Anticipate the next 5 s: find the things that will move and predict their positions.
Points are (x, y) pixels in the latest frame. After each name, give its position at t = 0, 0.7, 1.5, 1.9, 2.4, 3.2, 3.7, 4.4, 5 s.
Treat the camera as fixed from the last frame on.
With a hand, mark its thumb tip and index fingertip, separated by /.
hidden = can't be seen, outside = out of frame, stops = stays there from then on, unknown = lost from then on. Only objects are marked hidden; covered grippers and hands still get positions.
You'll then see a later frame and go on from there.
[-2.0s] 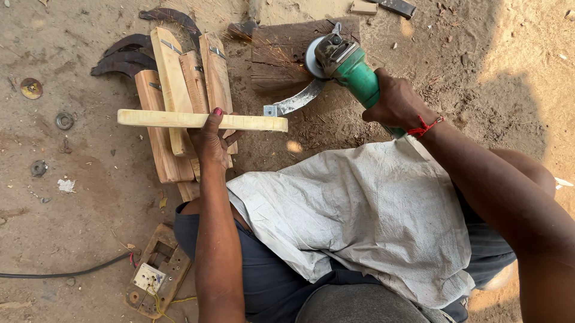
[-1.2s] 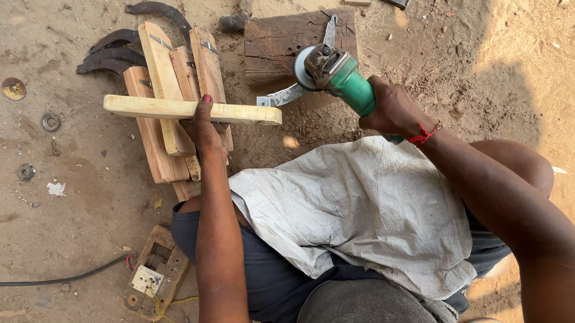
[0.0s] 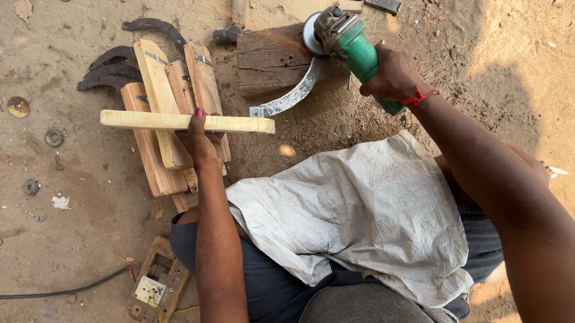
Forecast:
left hand: (200, 111)/(184, 103) (210, 102)/(190, 101) (206, 103)/(190, 100) (206, 104)/(190, 101) (208, 105)/(191, 106) (215, 101)/(194, 101) (223, 109)/(187, 108) (210, 114)/(177, 108) (192, 105)/(178, 100)
right hand: (364, 88)/(376, 56) (366, 91)/(379, 59) (369, 112)/(380, 82) (371, 120)/(378, 91) (371, 109)/(383, 77) (366, 137)/(372, 107) (368, 122)/(381, 90) (365, 114)/(373, 85) (368, 87)/(377, 54)

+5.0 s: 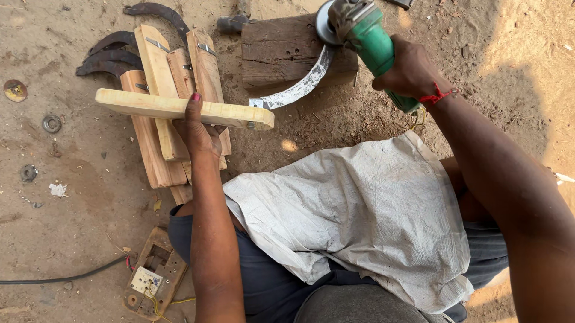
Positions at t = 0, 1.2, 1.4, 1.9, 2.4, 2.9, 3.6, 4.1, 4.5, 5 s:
left hand: (196, 99)/(180, 92) (193, 92)/(187, 90) (195, 91)/(183, 99) (195, 91)/(190, 88) (197, 97)/(187, 95) (196, 95)/(192, 89) (202, 98)/(186, 93) (205, 97)/(188, 87) (209, 108)/(182, 106) (209, 108)/(186, 106)
right hand: (377, 85)/(388, 50) (386, 97)/(400, 62) (383, 104)/(396, 70) (382, 97)/(395, 67) (381, 105)/(386, 76) (380, 88)/(394, 55) (379, 101)/(392, 66) (376, 102)/(388, 69) (356, 139)/(361, 106) (378, 81)/(391, 48)

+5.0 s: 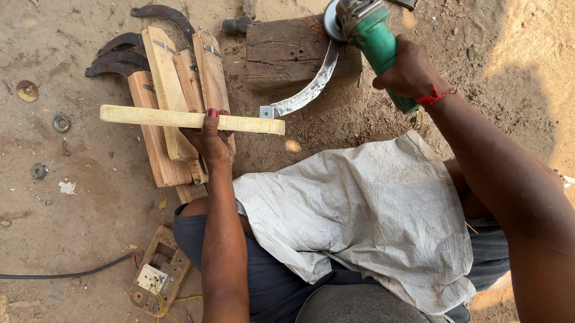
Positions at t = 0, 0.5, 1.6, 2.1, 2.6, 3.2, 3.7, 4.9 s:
left hand: (212, 110)/(190, 108) (221, 121)/(198, 115) (233, 115)/(200, 113) (223, 110)/(192, 108) (225, 116)/(196, 108) (230, 111)/(191, 106) (227, 111)/(193, 101) (340, 191)/(314, 154)
right hand: (379, 84)/(393, 52) (380, 107)/(393, 78) (360, 142)/(371, 109) (364, 140)/(373, 108) (382, 73)/(395, 44) (364, 142)/(370, 111) (390, 89)/(400, 56) (387, 96)/(394, 65)

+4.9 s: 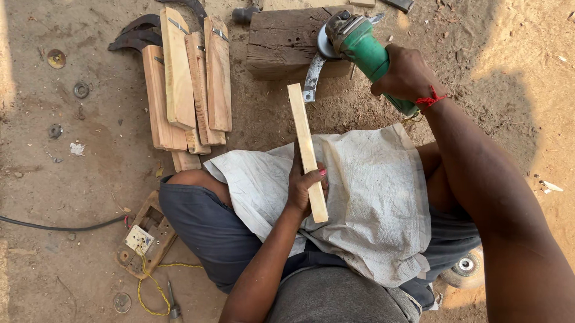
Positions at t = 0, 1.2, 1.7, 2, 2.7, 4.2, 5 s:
left hand: (322, 175)/(304, 141) (319, 171)/(301, 140) (335, 184)/(308, 149) (340, 190)/(311, 156) (345, 199)/(310, 168) (305, 161)/(294, 133) (317, 163)/(298, 133)
right hand: (377, 92)/(386, 65) (376, 108)/(380, 71) (375, 111)/(375, 77) (378, 105)/(385, 70) (374, 113)/(375, 83) (369, 109)/(370, 78) (390, 82)/(407, 52)

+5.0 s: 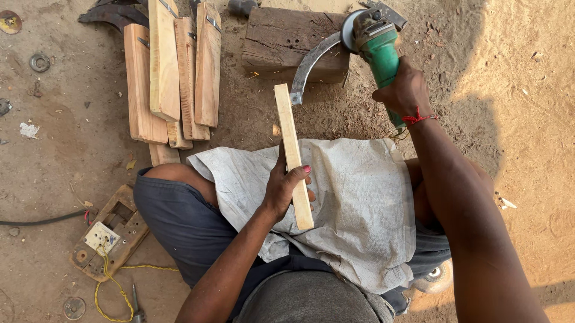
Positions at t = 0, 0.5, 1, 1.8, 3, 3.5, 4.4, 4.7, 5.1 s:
left hand: (307, 171)/(288, 138) (251, 179)/(209, 98) (187, 87)/(173, 85) (186, 73)/(160, 68) (276, 164)/(234, 139) (320, 182)/(316, 183) (358, 176)/(353, 165) (368, 178)/(361, 163) (363, 179)/(347, 158)
right hand: (378, 96)/(396, 70) (392, 85)/(409, 62) (342, 134)/(345, 101) (370, 85)/(382, 57) (389, 88)/(400, 54) (379, 130)/(377, 98) (376, 106)/(387, 78) (383, 101)/(398, 73) (398, 97)/(416, 76)

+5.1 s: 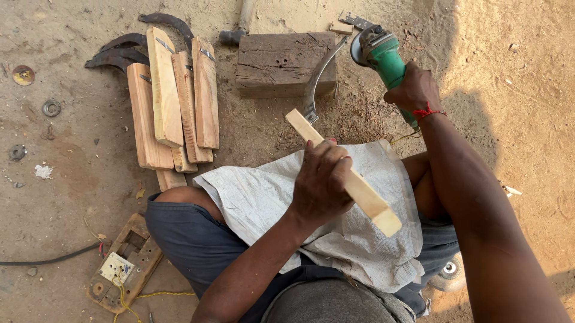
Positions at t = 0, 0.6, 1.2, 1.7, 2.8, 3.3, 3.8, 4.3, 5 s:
left hand: (362, 180)/(342, 161) (193, 122)/(188, 120) (192, 119)/(184, 120) (196, 119)/(178, 115) (256, 158)/(220, 136) (317, 190)/(312, 190) (334, 182)/(329, 176) (341, 180)/(332, 174) (191, 123)/(177, 124)
right hand: (388, 101)/(402, 79) (356, 132)/(357, 104) (366, 111)/(369, 84) (349, 132)/(350, 105) (370, 81)/(378, 45) (364, 136)/(358, 107) (357, 114)/(362, 87) (366, 99)/(377, 75) (339, 135)/(337, 108)

